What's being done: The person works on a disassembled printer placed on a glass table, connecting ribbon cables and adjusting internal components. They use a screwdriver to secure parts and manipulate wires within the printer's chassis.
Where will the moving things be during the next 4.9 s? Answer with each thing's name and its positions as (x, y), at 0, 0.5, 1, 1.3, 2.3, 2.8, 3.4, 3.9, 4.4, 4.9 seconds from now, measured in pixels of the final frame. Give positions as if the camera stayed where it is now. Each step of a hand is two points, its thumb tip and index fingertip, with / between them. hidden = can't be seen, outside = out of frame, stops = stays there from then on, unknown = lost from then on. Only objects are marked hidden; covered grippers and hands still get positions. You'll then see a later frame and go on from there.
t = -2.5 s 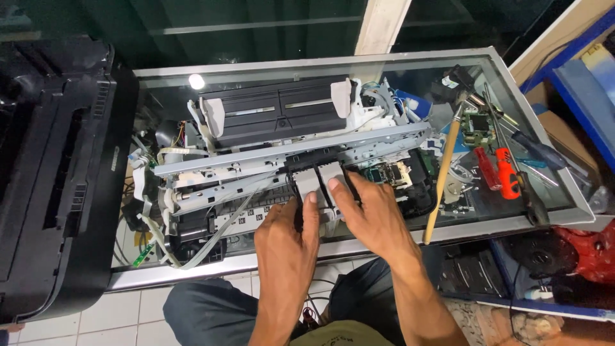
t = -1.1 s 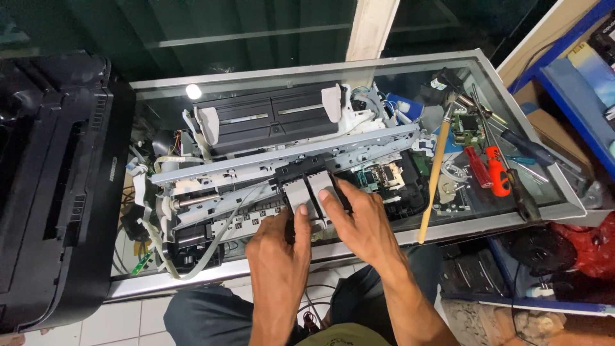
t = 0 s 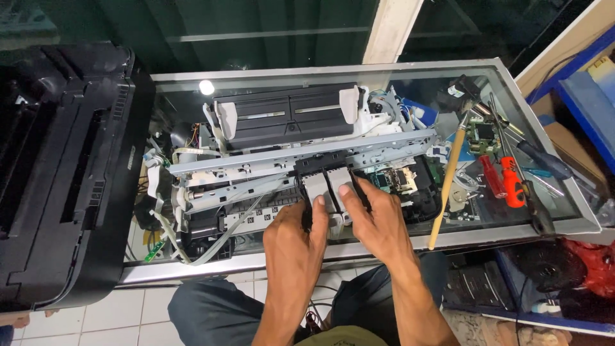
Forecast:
print carriage with two grey cartridge covers: (327, 185) (325, 186) (326, 185) (327, 188) (321, 193) (319, 195) (315, 194) (318, 191) (315, 186) (313, 186)
left hand: (320, 203)/(316, 214) (316, 199)/(313, 213) (318, 200)/(306, 194) (308, 214)/(299, 214) (247, 201)/(262, 184) (243, 198)/(261, 183) (245, 194)/(263, 177) (254, 190)/(267, 183) (253, 184)/(259, 182) (249, 176)/(249, 185)
right hand: (345, 187)/(358, 174) (341, 185)/(345, 178) (339, 198)/(339, 171) (341, 205)/(341, 177) (333, 208)/(336, 180) (333, 212)/(335, 183) (328, 217)/(334, 186) (333, 203)/(335, 185) (328, 197)/(331, 178) (326, 202)/(334, 176)

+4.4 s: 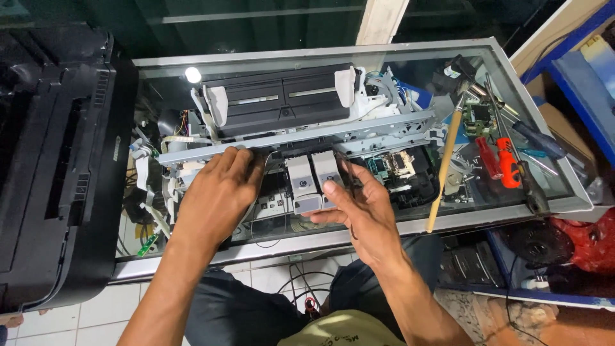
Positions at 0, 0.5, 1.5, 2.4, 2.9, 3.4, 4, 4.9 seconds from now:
grey-white flat ribbon cable: (224, 242) (224, 242) (224, 242) (224, 242) (224, 242) (224, 242) (224, 242) (184, 237)
thin black drive belt: (267, 240) (267, 240) (348, 176) (350, 175) (358, 172) (354, 172) (357, 173) (353, 171)
left hand: (248, 175)/(254, 171) (243, 166)/(243, 175) (241, 179)/(248, 170) (248, 173)/(251, 172) (245, 180)/(251, 173) (246, 182)/(253, 174) (217, 184)/(222, 169) (175, 254)/(170, 242)
right hand: (327, 185)/(329, 165) (325, 191)/(332, 163) (330, 192)/(330, 165) (328, 210)/(332, 161) (370, 200)/(358, 179) (353, 205)/(360, 173) (371, 208)/(378, 176) (367, 207)/(379, 174)

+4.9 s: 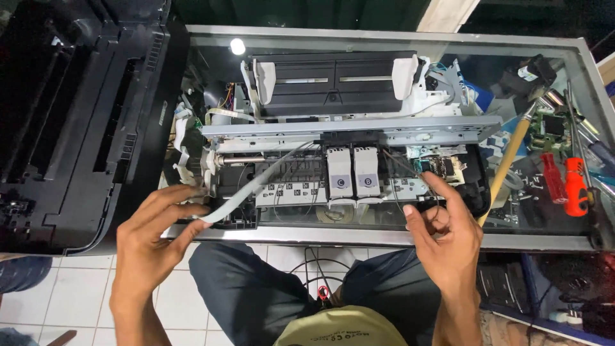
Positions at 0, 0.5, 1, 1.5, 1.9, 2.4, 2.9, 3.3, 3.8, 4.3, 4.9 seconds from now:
grey-white flat ribbon cable: (223, 210) (220, 219) (251, 229) stops
thin black drive belt: (402, 168) (402, 169) (403, 168) (402, 167) (403, 167) (404, 165) (405, 167) (405, 169) (412, 156) stops
left hand: (209, 223)/(206, 212) (200, 224)/(202, 217) (222, 248)/(222, 236) (238, 188)/(227, 181) (208, 167)/(210, 162) (270, 185)/(255, 171) (272, 194)/(265, 178) (254, 180)/(247, 167) (249, 177)/(242, 165) (231, 182)/(231, 173) (241, 182)/(240, 171)
right hand: (408, 208)/(428, 175) (411, 209)/(428, 175) (415, 206)/(432, 176) (420, 198)/(432, 172) (425, 192)/(431, 180) (433, 187)/(432, 177) (454, 186)/(449, 177) (446, 189)/(448, 182) (458, 169)/(456, 159) (445, 158)/(449, 152) (458, 158)/(464, 155)

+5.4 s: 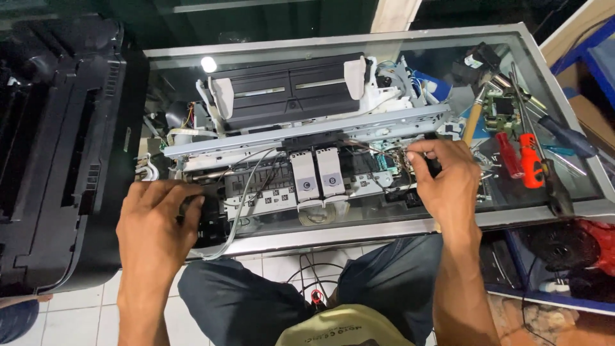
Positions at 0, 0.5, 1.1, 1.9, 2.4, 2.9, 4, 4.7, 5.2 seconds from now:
thin black drive belt: (371, 150) (360, 147) (360, 147) (365, 146) (362, 142) (356, 171) (363, 179) stops
left hand: (197, 197)/(197, 188) (238, 191)/(228, 171) (242, 206)/(244, 191) (232, 206)/(228, 189) (232, 207)/(228, 194) (248, 226)/(247, 199) (216, 176)/(242, 129) (225, 167)/(245, 129) (349, 244)/(368, 192)
right hand: (412, 153)/(413, 152) (360, 184)/(373, 151) (379, 162)/(378, 151) (398, 159)/(389, 158) (395, 142)/(387, 135) (353, 204)/(349, 174) (412, 131)/(423, 98) (416, 129)/(420, 99) (518, 166)/(533, 150)

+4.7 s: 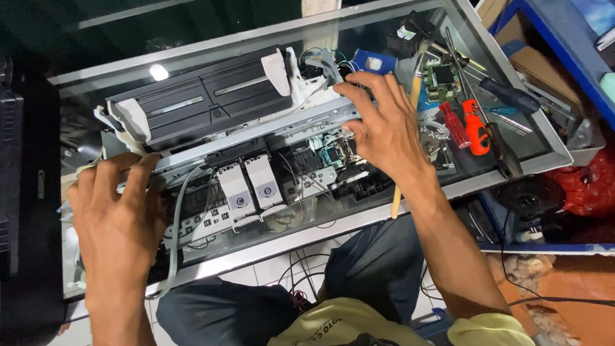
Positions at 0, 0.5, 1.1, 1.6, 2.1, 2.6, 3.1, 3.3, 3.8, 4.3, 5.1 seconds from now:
small screw: hidden hidden hidden (431, 175) (444, 163) (450, 139) (421, 132) (416, 132) (379, 121) (359, 123) (340, 131)
long black-handled screwdriver: (486, 121) (486, 121) (486, 121) (486, 121) (486, 121) (486, 121) (489, 113) (485, 115) (476, 167) (438, 225) (422, 237)
left hand: (143, 197)/(151, 154) (280, 261)/(284, 205) (408, 207)/(419, 188) (411, 195)/(419, 187) (441, 170)/(439, 155) (448, 144)/(447, 134) (419, 139)/(422, 125) (416, 139)/(418, 126) (378, 129)/(382, 117) (357, 133)/(364, 120) (340, 139)/(347, 129)
right hand: (347, 118)/(339, 87) (450, 141)/(463, 122) (449, 159)/(452, 152) (430, 176)/(437, 166) (447, 158)/(454, 155) (496, 135)/(490, 138) (488, 131)/(503, 117) (490, 135)/(501, 113) (497, 212)/(493, 183) (472, 274)/(467, 251) (457, 283)/(448, 258)

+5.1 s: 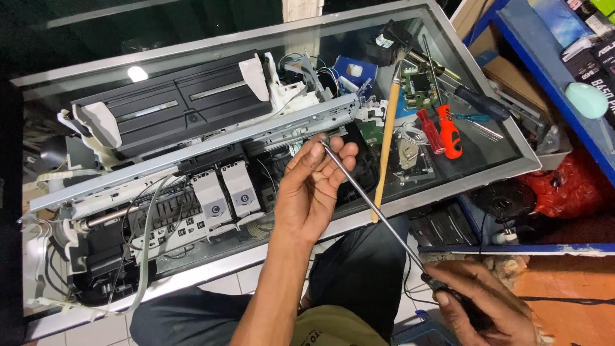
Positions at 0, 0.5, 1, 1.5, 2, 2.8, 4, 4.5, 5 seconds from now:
small screw: (322, 141) (320, 150) (313, 150) (316, 157) (315, 149) (314, 134) (306, 127) stops
long black-handled screwdriver: (404, 246) (393, 252) (385, 258) (392, 261) (381, 257) (354, 237) (350, 231) (349, 232) (354, 231)
left hand: (321, 149)/(328, 139) (318, 153)/(326, 148) (313, 155)/(319, 146) (315, 163)/(321, 154) (315, 158)/(326, 146) (334, 187)/(322, 160) (331, 181)/(312, 155) (335, 178)/(305, 147) (327, 183)/(330, 164)
right hand: (438, 292)/(428, 267) (424, 298)/(414, 267) (414, 310)/(410, 267) (425, 303)/(417, 274) (406, 296)/(403, 270) (368, 275)/(360, 244) (373, 261)/(347, 242) (380, 277)/(348, 275) (385, 266)/(362, 272)

